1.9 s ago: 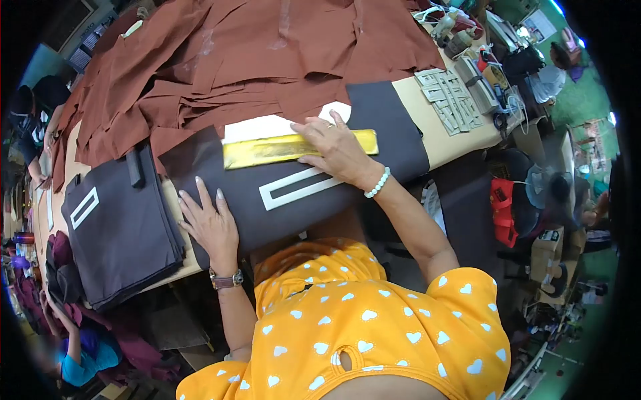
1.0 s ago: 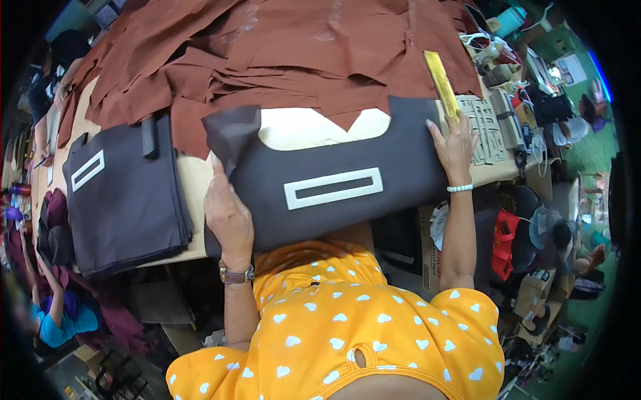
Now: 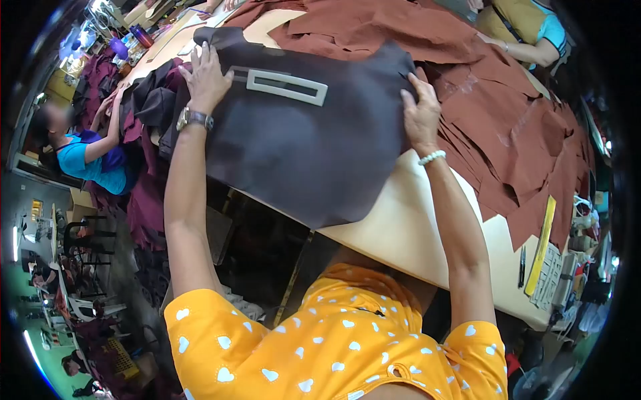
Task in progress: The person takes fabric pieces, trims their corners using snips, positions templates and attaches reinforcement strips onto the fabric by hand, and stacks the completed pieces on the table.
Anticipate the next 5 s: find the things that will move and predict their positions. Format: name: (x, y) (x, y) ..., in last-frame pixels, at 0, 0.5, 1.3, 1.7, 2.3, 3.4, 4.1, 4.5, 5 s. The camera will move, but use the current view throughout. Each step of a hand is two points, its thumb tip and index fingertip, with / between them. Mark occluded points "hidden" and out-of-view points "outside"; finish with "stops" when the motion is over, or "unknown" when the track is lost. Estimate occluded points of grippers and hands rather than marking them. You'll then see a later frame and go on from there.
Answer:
dark fabric piece with white rectangular strip: (301, 135) (278, 123) (280, 128) (276, 125) (275, 131) (299, 135) stops
dark metal weight bar: hidden hidden hidden (357, 86) (359, 92) (339, 111) stops
left hand: (228, 72)/(210, 45) (218, 65)/(202, 44) (297, 81)/(287, 66) (291, 80)/(290, 68) (304, 90)/(290, 68) (457, 272)/(472, 239) (456, 272)/(470, 240) unknown
right hand: (407, 91)/(411, 75) (356, 68)/(365, 45) (369, 92)/(385, 73) (353, 84)/(386, 61) (351, 76)/(382, 61) (487, 341)/(491, 341) (487, 336)/(489, 335) (486, 335)/(488, 334) (491, 339)/(494, 339)

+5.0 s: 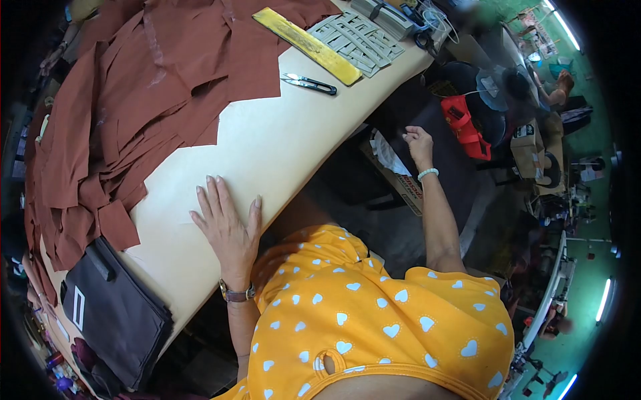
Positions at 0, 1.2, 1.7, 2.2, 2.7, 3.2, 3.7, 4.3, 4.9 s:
plain dark fabric piece: (441, 160) (468, 165) (476, 159) (477, 160) (477, 158) (478, 157) (478, 157) (475, 157) (472, 146)
right hand: (404, 132)/(406, 128) (428, 124)/(429, 125) (438, 123)/(435, 122) (453, 111)/(452, 112) (448, 117)/(445, 117) (446, 118)/(447, 114) (440, 119)/(446, 112) (446, 113)/(448, 112) (426, 102)/(430, 101)

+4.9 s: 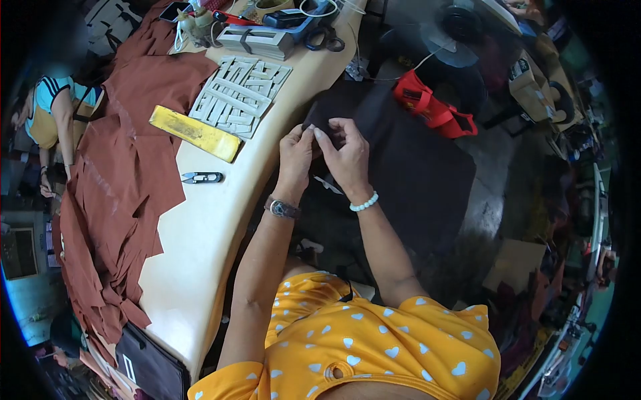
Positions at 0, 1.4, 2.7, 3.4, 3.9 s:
plain dark fabric piece: (403, 163) (387, 143) (104, 331) (106, 280) (61, 289)
left hand: (312, 126)/(320, 127) (351, 177)/(347, 164) (52, 303)/(58, 298) (56, 292)/(58, 286) (83, 359)/(76, 354)
right hand: (323, 130)/(332, 123) (452, 83)/(404, 30) (73, 318)/(61, 302) (95, 206)/(95, 195) (104, 110)/(92, 118)

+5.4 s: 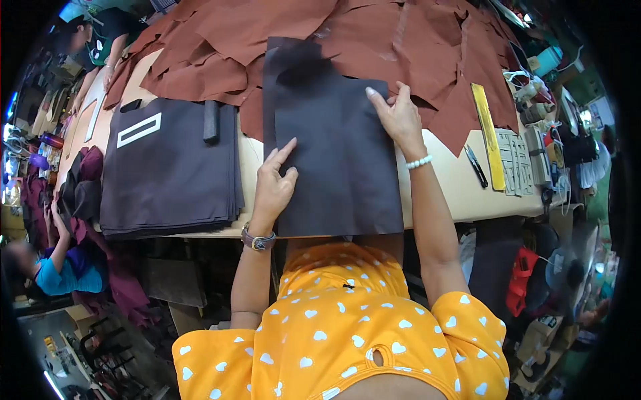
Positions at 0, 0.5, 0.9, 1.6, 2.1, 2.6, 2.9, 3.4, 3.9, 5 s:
plain dark fabric piece: (333, 150) (338, 154) (365, 153) (360, 152) (361, 152) (362, 153) (366, 157) (361, 166) (366, 162) (369, 167)
left hand: (291, 171)/(292, 140) (299, 171)/(299, 145) (336, 102)/(332, 85) (314, 80)/(309, 68) (317, 83)/(312, 72) (320, 84)/(316, 71) (325, 89)/(324, 74) (323, 90)/(324, 74) (322, 89)/(323, 76) (410, 106)/(409, 95)
right hand: (370, 92)/(400, 86) (385, 98)/(396, 88) (416, 105)/(426, 94) (405, 102)/(419, 89) (407, 103)/(421, 89) (407, 103)/(422, 89) (406, 105)/(423, 89) (341, 125)/(352, 96) (390, 114)/(406, 91) unknown

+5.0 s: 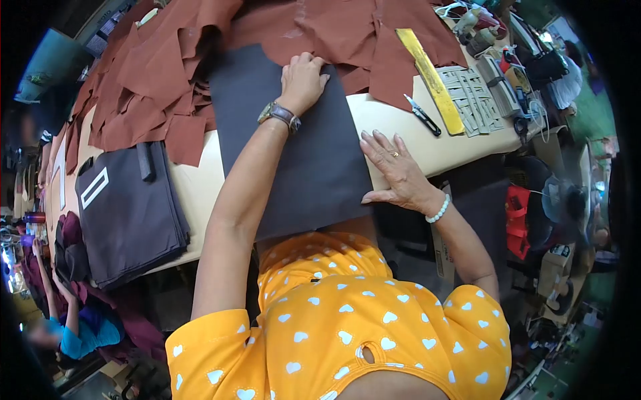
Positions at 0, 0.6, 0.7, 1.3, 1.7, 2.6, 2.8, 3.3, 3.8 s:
plain dark fabric piece: (301, 152) (303, 150) (301, 155) (304, 182) (307, 183) (308, 182) (308, 183) (308, 182) (302, 186)
black thread snips: (424, 117) (419, 114) (416, 114) (373, 109) (374, 112) (372, 117) (372, 118) (373, 116) (422, 109)
left hand: (325, 76)/(322, 64) (331, 73)/(320, 67) (333, 78)/(325, 74) (357, 107)/(359, 106) (360, 110)/(362, 99) (361, 114)/(362, 91) (361, 114)/(362, 90) (361, 114)/(363, 89) (357, 92)/(361, 75)

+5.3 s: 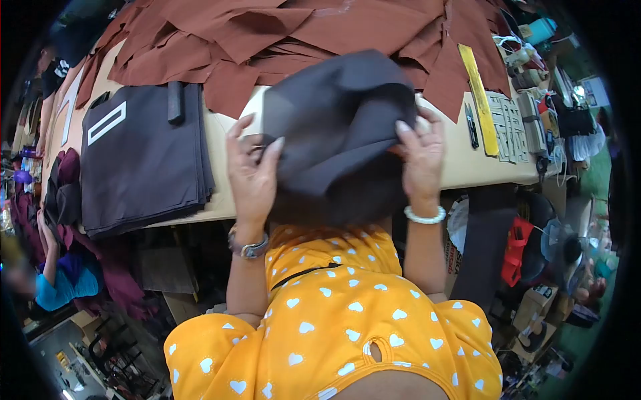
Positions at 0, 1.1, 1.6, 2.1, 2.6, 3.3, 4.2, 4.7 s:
yellow ruler template: (480, 100) (480, 100) (479, 92) (476, 92) (498, 60) (364, 136) (359, 129) (360, 129)
plain dark fabric piece: (339, 140) (358, 153) (369, 154) (359, 150) (353, 151) (356, 164) stops
left hand: (281, 143)/(254, 115) (329, 208)/(321, 163) (324, 216)/(318, 173) (324, 216)/(317, 174) (323, 219)/(316, 175) (306, 184)/(289, 153) (294, 169)/(278, 139) (293, 169)/(280, 139)
right hand: (401, 123)/(415, 106) (398, 189)/(416, 155) (487, 118)/(494, 115) (478, 94)/(489, 92) (517, 59)/(509, 43) (443, 138)/(449, 119) (449, 137)/(453, 121) (449, 137)/(455, 123)

